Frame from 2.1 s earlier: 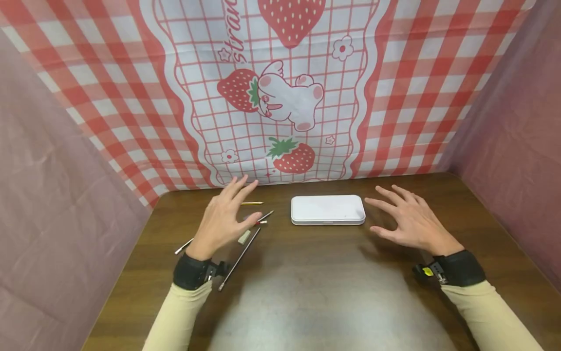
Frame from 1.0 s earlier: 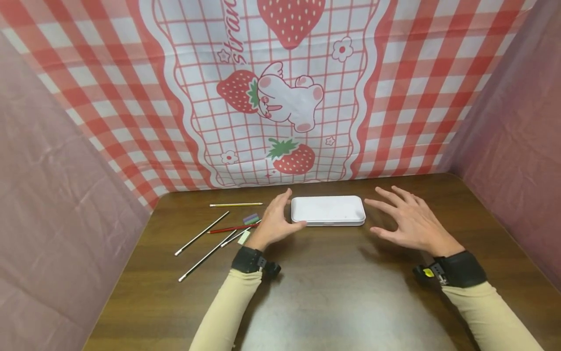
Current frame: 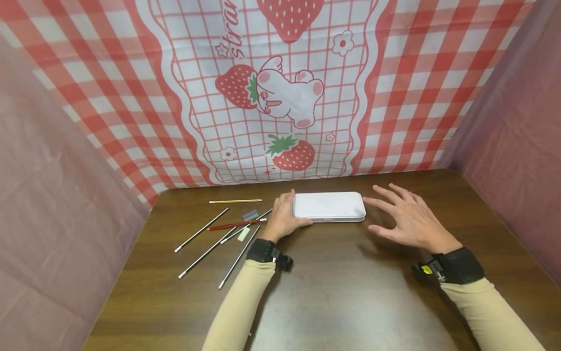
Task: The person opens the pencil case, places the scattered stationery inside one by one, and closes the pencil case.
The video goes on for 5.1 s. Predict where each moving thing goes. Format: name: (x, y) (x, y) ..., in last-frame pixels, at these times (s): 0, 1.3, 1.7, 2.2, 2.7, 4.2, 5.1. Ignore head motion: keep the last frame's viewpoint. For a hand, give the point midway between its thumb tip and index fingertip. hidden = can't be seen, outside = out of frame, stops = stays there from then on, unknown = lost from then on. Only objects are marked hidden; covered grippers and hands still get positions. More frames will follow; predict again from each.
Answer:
right hand: (372, 215) (339, 205) (331, 206) (332, 209) (328, 207) (329, 208) (334, 204)

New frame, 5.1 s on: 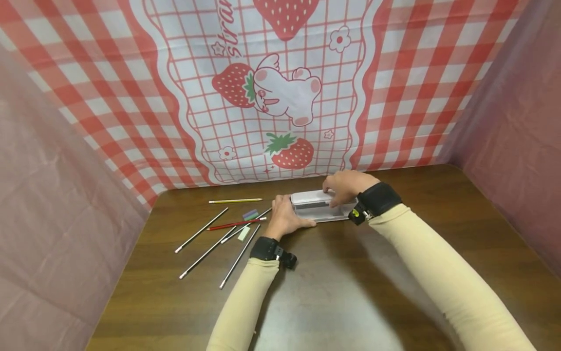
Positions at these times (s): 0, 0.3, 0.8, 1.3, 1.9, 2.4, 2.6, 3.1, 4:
right hand: (333, 201) (334, 186) (333, 172) (333, 170) (330, 179) (335, 177) (342, 177) (361, 177) (359, 198)

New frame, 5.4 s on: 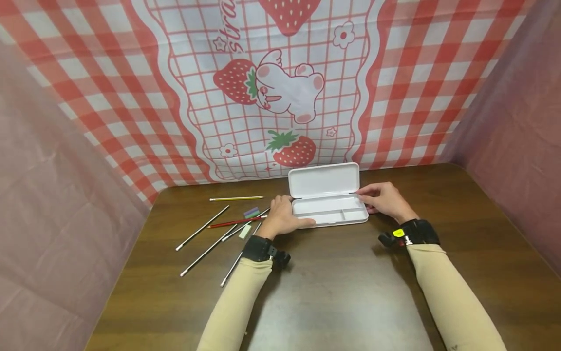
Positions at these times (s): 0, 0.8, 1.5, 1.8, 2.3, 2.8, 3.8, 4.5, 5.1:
left hand: (308, 210) (297, 196) (259, 196) (236, 197) (218, 194) (219, 193) (223, 199) stops

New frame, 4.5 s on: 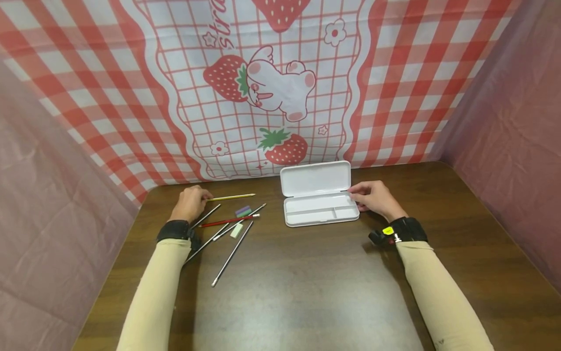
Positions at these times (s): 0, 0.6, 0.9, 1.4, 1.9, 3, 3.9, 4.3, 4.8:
yellow pencil: (229, 197) (228, 196) (230, 196) (236, 188) (248, 178) (268, 182) (291, 195) (297, 195) (304, 195)
left hand: (214, 199) (214, 199) (214, 197) (220, 190) (230, 180) (251, 184) (276, 196) (282, 195) (287, 197)

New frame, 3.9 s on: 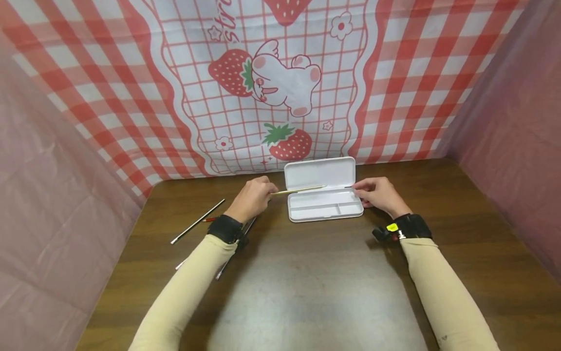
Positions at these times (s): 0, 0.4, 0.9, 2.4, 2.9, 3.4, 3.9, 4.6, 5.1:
yellow pencil: (295, 191) (301, 191) (308, 191) (325, 198) stops
left hand: (280, 192) (285, 191) (290, 193) (306, 200) (300, 201) (304, 202) (312, 195) (306, 187) (287, 189)

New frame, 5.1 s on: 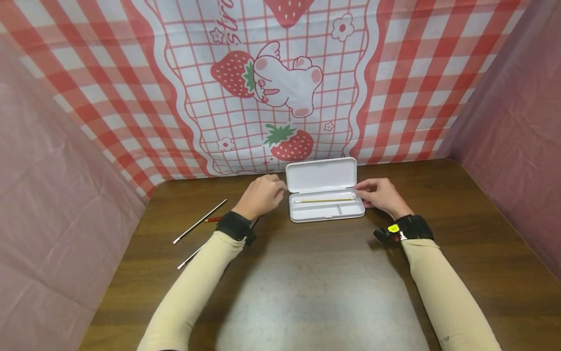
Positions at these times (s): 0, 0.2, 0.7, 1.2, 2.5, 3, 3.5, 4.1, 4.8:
dark striped pencil: (200, 221) (200, 221) (200, 221) (200, 221) (200, 221) (200, 222) (201, 222) (199, 221) (200, 207)
left hand: (288, 190) (280, 192) (252, 198) (219, 206) (196, 227) (194, 231) (195, 232) (194, 232) (192, 219)

